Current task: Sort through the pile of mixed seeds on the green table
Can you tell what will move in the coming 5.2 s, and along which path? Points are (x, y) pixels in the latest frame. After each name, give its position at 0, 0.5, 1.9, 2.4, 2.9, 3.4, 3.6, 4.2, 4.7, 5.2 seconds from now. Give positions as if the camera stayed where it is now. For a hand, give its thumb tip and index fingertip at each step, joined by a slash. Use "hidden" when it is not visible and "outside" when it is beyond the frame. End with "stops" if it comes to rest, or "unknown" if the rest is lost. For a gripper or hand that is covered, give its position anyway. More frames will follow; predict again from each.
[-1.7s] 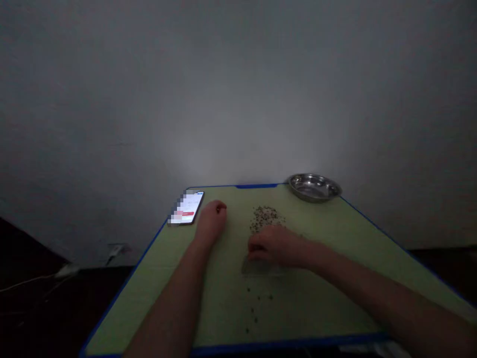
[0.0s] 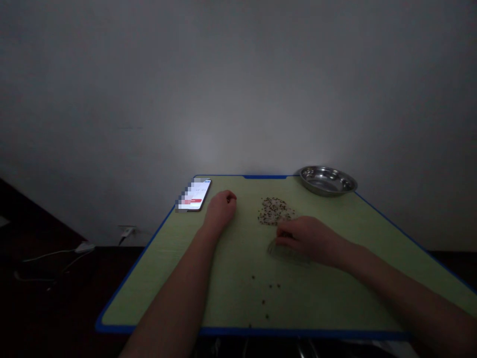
clear plastic protractor: (288, 251) (286, 276) (280, 230) (312, 243) (291, 228) (336, 239) (330, 224) (286, 213) (293, 227) (273, 216)
right hand: (278, 240)/(282, 241) (278, 265)/(280, 266) (274, 221)/(278, 222) (299, 230)/(303, 232) (282, 219)/(283, 218) (331, 238)/(329, 235) (328, 227)/(326, 222) (281, 212)/(281, 208) (293, 232)/(296, 227) (268, 209)/(278, 208)

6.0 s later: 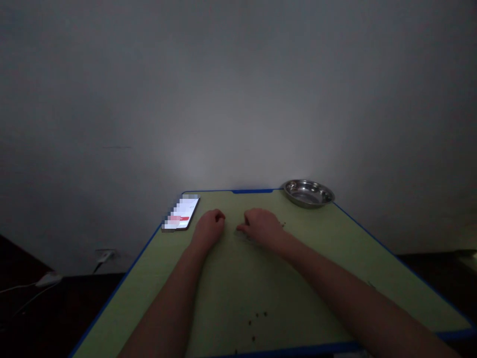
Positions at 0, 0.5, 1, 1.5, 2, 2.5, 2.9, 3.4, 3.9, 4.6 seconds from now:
clear plastic protractor: (248, 236) (243, 278) (230, 322) (247, 324) (256, 304) (272, 325) (275, 327) (276, 326) (290, 286) (291, 230)
left hand: (220, 219)/(224, 220) (221, 219)/(225, 220) (221, 219)/(226, 220) (219, 222)/(224, 222) (217, 252)/(219, 242) (219, 251)/(220, 241) (218, 252)/(220, 241) (218, 251)/(220, 241) (216, 251)/(219, 242) (219, 235)/(219, 232)
right hand: (238, 227)/(247, 225) (231, 273)/(240, 262) (221, 348)/(229, 315) (236, 340)/(242, 312) (250, 293)/(249, 290) (257, 312)/(257, 307) (261, 309)/(260, 310) (262, 313)/(263, 312) (285, 267)/(289, 277) (296, 225)/(293, 224)

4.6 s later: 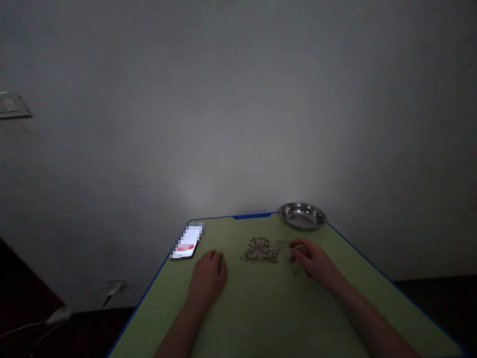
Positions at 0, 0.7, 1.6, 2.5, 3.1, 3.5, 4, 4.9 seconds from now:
clear plastic protractor: (288, 256) (295, 255) (269, 229) (248, 234) (239, 238) (235, 247) (232, 261) (246, 290)
left hand: (223, 263)/(223, 258) (223, 264)/(224, 259) (222, 267)/(224, 262) (223, 268)/(224, 262) (223, 268)/(224, 261) (222, 267)/(224, 262) (209, 256)/(212, 255) (211, 256)/(214, 254)
right hand: (292, 251)/(290, 249) (297, 250)/(295, 248) (270, 223)/(268, 219) (251, 230)/(247, 227) (241, 233)/(236, 231) (236, 240)/(231, 239) (231, 253)/(225, 253) (242, 280)/(235, 283)

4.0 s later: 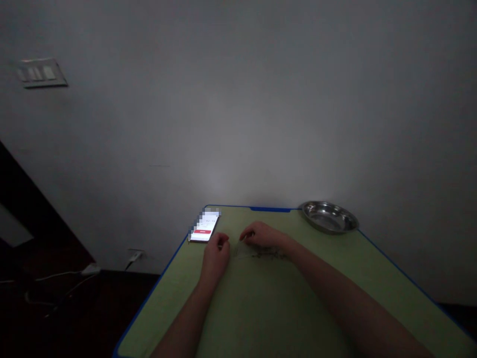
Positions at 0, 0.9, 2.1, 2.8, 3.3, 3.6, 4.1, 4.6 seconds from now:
clear plastic protractor: (247, 250) (263, 282) (294, 272) (295, 265) (290, 267) (294, 265) (291, 264) (285, 262)
right hand: (247, 242)/(240, 241) (259, 271)/(251, 272) (300, 272)/(296, 274) (299, 260)/(295, 261) (293, 262)/(290, 265) (297, 259)/(293, 264) (293, 257)/(291, 262) (288, 255)/(287, 260)

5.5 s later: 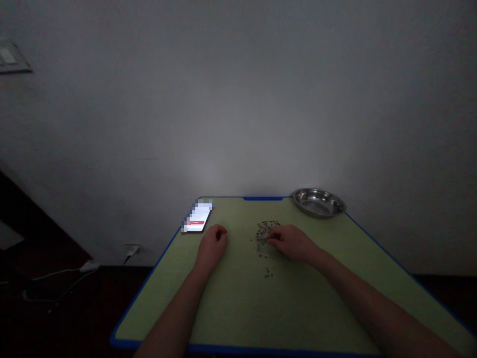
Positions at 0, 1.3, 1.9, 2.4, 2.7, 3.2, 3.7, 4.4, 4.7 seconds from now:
clear plastic protractor: (269, 247) (267, 274) (282, 322) (284, 328) (284, 333) (308, 259) (292, 257) (300, 267) (293, 271)
right hand: (270, 240)/(268, 242) (262, 263)/(258, 264) (276, 307)/(273, 306) (279, 311)/(276, 314) (279, 322)/(277, 323) (308, 248)/(308, 253) (292, 246)/(292, 250) (296, 256)/(298, 261) (291, 260)/(292, 265)

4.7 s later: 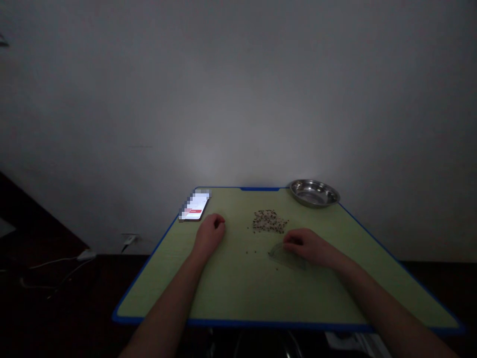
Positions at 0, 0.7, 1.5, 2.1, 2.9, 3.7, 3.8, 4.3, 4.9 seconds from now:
clear plastic protractor: (286, 256) (296, 242) (289, 247) (288, 250) (280, 251) (281, 241) (279, 245) (265, 242) (273, 237)
right hand: (285, 246)/(286, 251) (296, 231)/(295, 236) (288, 237)/(287, 240) (287, 241)/(286, 246) (280, 242)/(280, 246) (282, 232)/(281, 238) (278, 235)/(278, 241) (266, 231)/(267, 236) (271, 227)/(273, 233)

